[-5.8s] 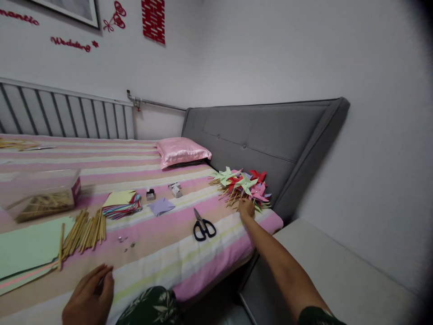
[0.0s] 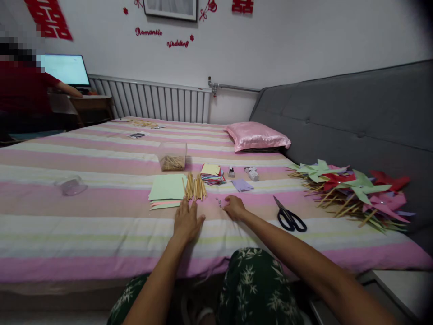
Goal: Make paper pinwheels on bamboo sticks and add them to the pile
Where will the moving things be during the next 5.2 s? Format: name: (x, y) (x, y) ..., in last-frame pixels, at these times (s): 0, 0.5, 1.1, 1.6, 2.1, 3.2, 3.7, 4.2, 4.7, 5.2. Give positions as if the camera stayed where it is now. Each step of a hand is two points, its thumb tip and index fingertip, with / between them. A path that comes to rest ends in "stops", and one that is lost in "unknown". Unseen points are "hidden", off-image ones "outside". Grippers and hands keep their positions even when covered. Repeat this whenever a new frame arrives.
purple pinwheel paper: (242, 185) (242, 185) (241, 174) (210, 185) (198, 206) (207, 208) stops
left hand: (202, 215)/(195, 202) (200, 211)/(194, 199) (198, 204)/(193, 194) (190, 194)/(205, 199) (200, 203)/(202, 203) (205, 204)/(209, 209) (206, 206)/(209, 211) (207, 207)/(210, 211) (210, 210)/(209, 206) (209, 209)/(208, 207)
right hand: (223, 209)/(225, 201) (225, 188)/(227, 184) (249, 177)/(247, 177) (222, 190)/(214, 187) (217, 209)/(207, 213) (214, 211)/(213, 217) (212, 209)/(216, 215) (211, 212)/(216, 215) (212, 211)/(214, 209) (212, 207)/(212, 193)

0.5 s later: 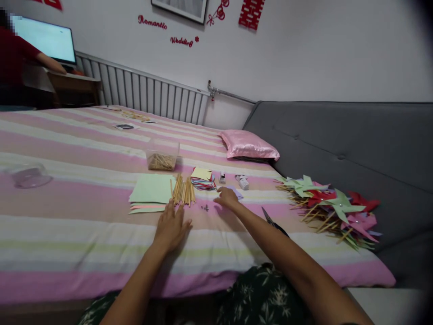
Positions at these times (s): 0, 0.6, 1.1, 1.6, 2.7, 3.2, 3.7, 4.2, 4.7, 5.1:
purple pinwheel paper: (237, 194) (235, 183) (205, 194) (189, 216) (198, 218) stops
left hand: (187, 219)/(182, 205) (187, 211)/(182, 200) (179, 200)/(196, 207) (190, 211)/(192, 211) (196, 213)/(199, 218) (196, 216)/(198, 221) (198, 216)/(199, 220) (200, 220)/(199, 216) stops
right hand: (216, 196)/(218, 191) (241, 186)/(239, 186) (215, 198)/(207, 195) (208, 219)/(197, 223) (205, 222)/(203, 228) (202, 219)/(206, 226) (201, 223)/(206, 226) (202, 222)/(204, 219) (203, 217)/(204, 201) (204, 213)/(205, 201)

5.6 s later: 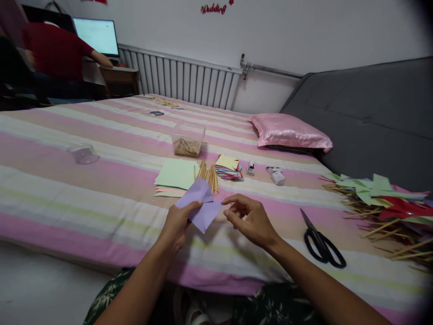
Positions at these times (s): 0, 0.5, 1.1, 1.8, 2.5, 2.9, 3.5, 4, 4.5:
purple pinwheel paper: (202, 204) (206, 205) (208, 205) (209, 205) (216, 222) (218, 227) (215, 217) (215, 220) (206, 209)
left hand: (204, 201)/(201, 197) (211, 205)/(208, 201) (211, 205)/(209, 205) (212, 206)/(209, 203) (215, 207)/(216, 217) (223, 220)/(223, 220) (217, 211)/(215, 209) (217, 213)/(216, 209) (205, 204)/(202, 201)
right hand: (225, 212)/(221, 205) (216, 217)/(213, 215) (218, 205)/(222, 213) (217, 208)/(226, 205) (225, 216)/(226, 198) (223, 222)/(224, 196) (223, 212)/(226, 192) (227, 203)/(225, 193) (231, 205)/(225, 201)

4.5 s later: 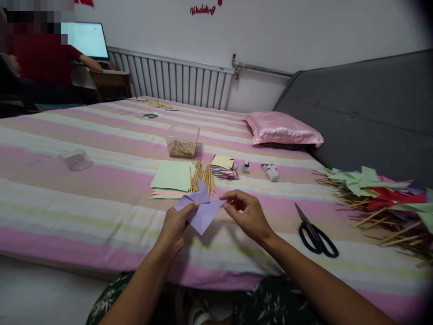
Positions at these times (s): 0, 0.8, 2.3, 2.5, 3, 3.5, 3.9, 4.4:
purple pinwheel paper: (202, 209) (201, 206) (210, 209) (211, 210) (215, 221) (214, 224) (211, 218) (202, 210)
left hand: (200, 204)/(198, 201) (204, 205)/(203, 204) (211, 207)/(209, 204) (213, 209)/(211, 205) (215, 214)/(213, 219) (217, 219)/(213, 223) (212, 213)/(208, 215) (203, 206)/(199, 212)
right hand: (225, 204)/(219, 200) (211, 218)/(207, 215) (214, 206)/(227, 189) (215, 207)/(225, 192) (216, 217)/(221, 195) (215, 219)/(219, 192) (217, 211)/(222, 190) (225, 199)/(226, 188)

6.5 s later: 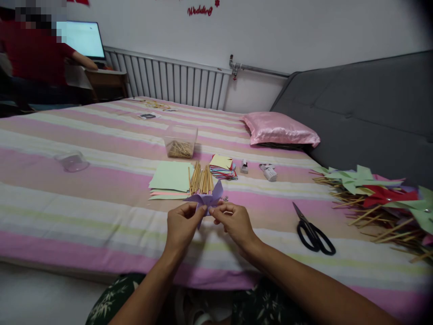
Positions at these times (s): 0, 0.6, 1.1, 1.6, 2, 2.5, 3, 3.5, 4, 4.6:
purple pinwheel paper: (207, 201) (195, 199) (200, 201) stops
small metal thumbtack: hidden hidden hidden hidden hidden hidden hidden (229, 200) (229, 200) (220, 196)
left hand: (208, 207)/(205, 213) (194, 201)/(192, 207) (198, 204)/(197, 207) stops
right hand: (210, 208)/(211, 217) (227, 194)/(229, 191) (226, 202)/(222, 197) (222, 199)/(220, 201) (227, 203)/(223, 203) (236, 200)/(228, 200) (237, 200)/(232, 201) (235, 201)/(230, 201) (232, 200)/(230, 202) (225, 197)/(221, 198)

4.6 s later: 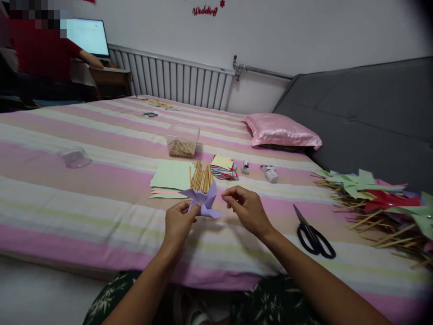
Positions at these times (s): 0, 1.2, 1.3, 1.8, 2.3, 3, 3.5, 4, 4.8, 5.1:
purple pinwheel paper: (203, 201) (207, 201) (207, 201) (207, 201) (208, 202) (212, 205) (212, 205) (212, 205) (213, 206) (217, 209)
small metal thumbtack: (222, 196) (208, 209) (208, 209) (208, 209) (210, 210) hidden hidden hidden (212, 209) hidden
left hand: (202, 203)/(202, 206) (208, 206)/(206, 211) (208, 206)/(207, 212) (208, 206)/(206, 212) (210, 207)/(208, 213) (211, 208)/(209, 211) (212, 209)/(210, 215) (211, 209)/(210, 212) (217, 213)/(213, 213) (218, 215)/(215, 214)
right hand: (226, 197)/(222, 198) (211, 210)/(209, 210) (211, 210)/(209, 210) (212, 210)/(210, 210) (213, 209)/(211, 211) (210, 210)/(209, 207) (211, 210)/(208, 206) (210, 210)/(210, 210) (214, 206)/(213, 208) (213, 211)/(216, 213)

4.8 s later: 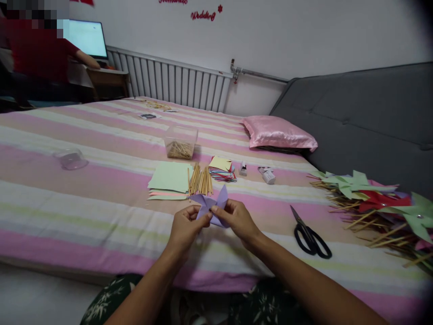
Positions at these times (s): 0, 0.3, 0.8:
left hand: (215, 214)/(211, 214) (216, 216)/(213, 216) (195, 198)/(188, 206)
right hand: (212, 207)/(211, 210) (211, 212)/(214, 214) (217, 207)/(220, 209)

